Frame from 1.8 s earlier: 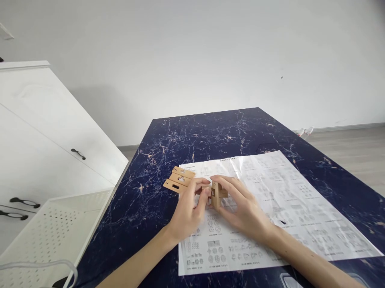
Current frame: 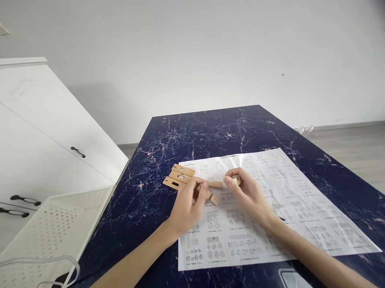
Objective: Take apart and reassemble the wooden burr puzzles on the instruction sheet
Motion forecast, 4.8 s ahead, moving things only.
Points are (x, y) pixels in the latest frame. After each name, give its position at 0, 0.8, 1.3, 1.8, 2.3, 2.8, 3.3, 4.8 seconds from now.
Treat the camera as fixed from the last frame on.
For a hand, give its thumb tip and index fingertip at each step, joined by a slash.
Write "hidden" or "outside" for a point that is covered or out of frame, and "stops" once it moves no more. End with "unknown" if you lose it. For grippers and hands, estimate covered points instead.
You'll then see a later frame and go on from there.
pale wooden burr puzzle pieces: (214, 190) (213, 188) (212, 193) (212, 198) (212, 208) (201, 203) (199, 199) (182, 193)
left hand: (207, 184)/(207, 192) (214, 194)/(209, 201) (215, 197)/(211, 186) (225, 210)/(217, 185) (221, 211)/(219, 201) (211, 198)/(207, 197) (211, 202)/(208, 193) (223, 223)/(218, 225)
right hand: (225, 177)/(226, 183) (228, 176)/(220, 170) (222, 184)/(212, 180) (223, 191)/(212, 180) (225, 185)/(220, 179) (223, 187)/(217, 185) (223, 189)/(217, 186) (222, 195)/(215, 200)

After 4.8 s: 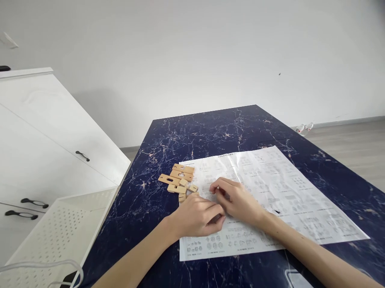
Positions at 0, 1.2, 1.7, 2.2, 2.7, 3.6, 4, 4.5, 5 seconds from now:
left hand: (221, 216)/(217, 219) (220, 215)/(212, 220) (220, 215)/(212, 220) (220, 214)/(211, 220) (220, 214)/(211, 220) (216, 213)/(211, 220) (213, 208)/(207, 218) (164, 159)/(171, 162) (174, 164)/(179, 164)
right hand: (220, 191)/(213, 195) (218, 195)/(212, 202) (219, 194)/(212, 202) (218, 195)/(211, 203) (218, 194)/(212, 203) (215, 195)/(209, 202) (213, 197)/(208, 204) stops

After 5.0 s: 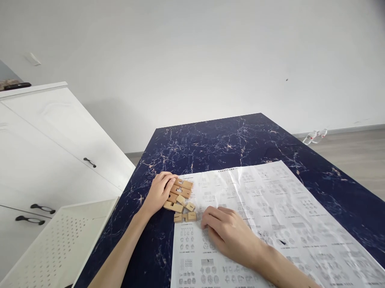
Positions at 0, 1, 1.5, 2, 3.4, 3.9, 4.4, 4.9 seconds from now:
pale wooden burr puzzle pieces: (183, 209) (183, 209) (183, 209) (183, 209) (183, 209) (184, 209) (172, 210) (172, 210)
flat slotted wooden piece marked 2: (172, 197) (174, 198) (175, 198) (175, 197) (171, 194) (175, 200) (189, 214) (199, 234)
flat notched wooden piece marked 3: (182, 184) (182, 186) (184, 184) (182, 180) (171, 171) (179, 173) (198, 191) (209, 199)
flat notched wooden piece: (180, 191) (181, 193) (182, 192) (182, 193) (175, 187) (179, 192) (197, 210) (210, 217)
left hand: (173, 179)/(178, 178) (173, 181)/(176, 186) (175, 182)/(175, 189) (174, 181)/(172, 190) (159, 177)/(162, 188) (164, 178)/(165, 194) (184, 190)/(183, 205) (197, 202)/(196, 217)
right hand: (212, 223)/(204, 231) (211, 223)/(204, 232) (212, 223)/(203, 231) (212, 224)/(204, 233) (207, 239)/(195, 248) (201, 246)/(193, 241) (209, 208)/(202, 217) (206, 212)/(209, 225)

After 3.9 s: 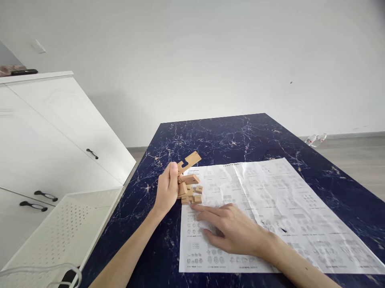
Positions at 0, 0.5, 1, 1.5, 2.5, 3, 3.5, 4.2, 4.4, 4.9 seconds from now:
flat slotted wooden piece marked 2: (182, 189) (195, 202) (205, 220) (204, 218) (209, 226) (206, 225) (208, 226) (198, 203) (197, 208) (197, 207)
flat notched wooden piece marked 3: (189, 162) (207, 178) (218, 186) (212, 190) (224, 216) (224, 216) (224, 216) (220, 215) stops
flat notched wooden piece: (189, 179) (206, 196) (220, 202) (229, 181) (228, 183) (222, 190) stops
left hand: (175, 165)/(175, 180) (194, 177)/(191, 192) (205, 188)/(204, 202) (206, 188)/(204, 202) (213, 195)/(214, 214) (205, 201)/(207, 221) (208, 196)/(204, 220) (199, 178)/(205, 199) (202, 182)/(209, 192) (207, 187)/(213, 185)
right hand: (208, 229)/(200, 225) (217, 194)/(210, 203) (215, 198)/(216, 210) (236, 174)/(233, 187) (231, 175)/(231, 187) (227, 184)/(228, 187) (229, 186)/(229, 188) (216, 218)/(217, 207) (215, 221)/(216, 208) (211, 218)/(217, 215)

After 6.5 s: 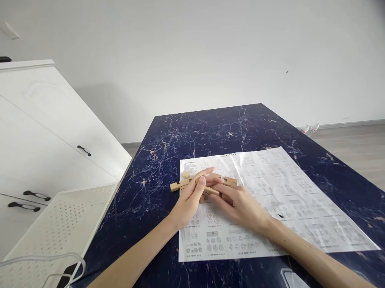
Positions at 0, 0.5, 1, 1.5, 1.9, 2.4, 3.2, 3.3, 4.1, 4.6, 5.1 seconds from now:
flat slotted wooden piece marked 2: (200, 190) (204, 185) (208, 188) (212, 188) (216, 179) (217, 181) (220, 183) (211, 179) (206, 177) (210, 181) (209, 179)
flat notched wooden piece marked 3: (214, 192) (216, 190) (217, 192) (221, 196) (226, 187) (224, 188) (220, 185) (215, 182) (210, 181) (207, 180) (206, 180)
left hand: (206, 177)/(215, 169) (209, 193)/(212, 168) (215, 211)/(217, 170) (221, 214)/(217, 167) (215, 189)/(213, 165) (214, 182)/(219, 183) (214, 183)/(217, 190) (207, 178)/(211, 183) (203, 173)/(206, 186) (205, 177)/(212, 184) (211, 181)/(210, 191)
right hand: (213, 194)/(209, 197) (217, 192)/(209, 191) (216, 195)/(217, 200) (218, 199)/(212, 190) (217, 191)/(218, 179) (216, 194)/(217, 181) (215, 194)/(217, 178) (215, 189)/(215, 181) (213, 190)/(223, 213) (211, 188)/(220, 210) (211, 190)/(221, 215)

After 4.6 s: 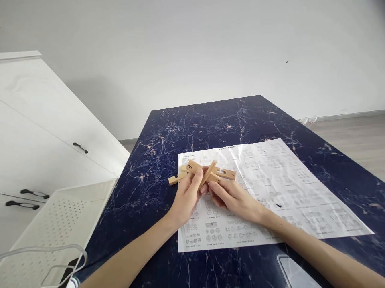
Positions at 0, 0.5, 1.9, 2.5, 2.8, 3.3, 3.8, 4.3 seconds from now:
flat slotted wooden piece marked 2: (208, 174) (207, 171) (214, 181) (203, 173) (203, 173) (198, 170) (203, 176) (204, 178)
flat notched wooden piece marked 3: (204, 172) (204, 172) (207, 180) (200, 174) (200, 174) (207, 167) (210, 168) (214, 167)
flat notched wooden piece: (223, 173) (223, 173) (218, 169) (216, 165) (222, 158) (220, 158) (218, 161) (213, 166)
left hand: (202, 170)/(210, 176) (208, 173)/(208, 183) (207, 175)/(218, 176) (196, 166)/(208, 172) (196, 165)/(207, 173) (202, 174)/(208, 164) (205, 181)/(211, 162) (204, 180)/(208, 176)
right hand: (209, 180)/(218, 202) (208, 182)/(218, 207) (222, 176)/(223, 177) (219, 165)/(217, 167) (229, 157)/(221, 164) (228, 160)/(221, 167) (226, 163)/(216, 164) (222, 170)/(215, 168)

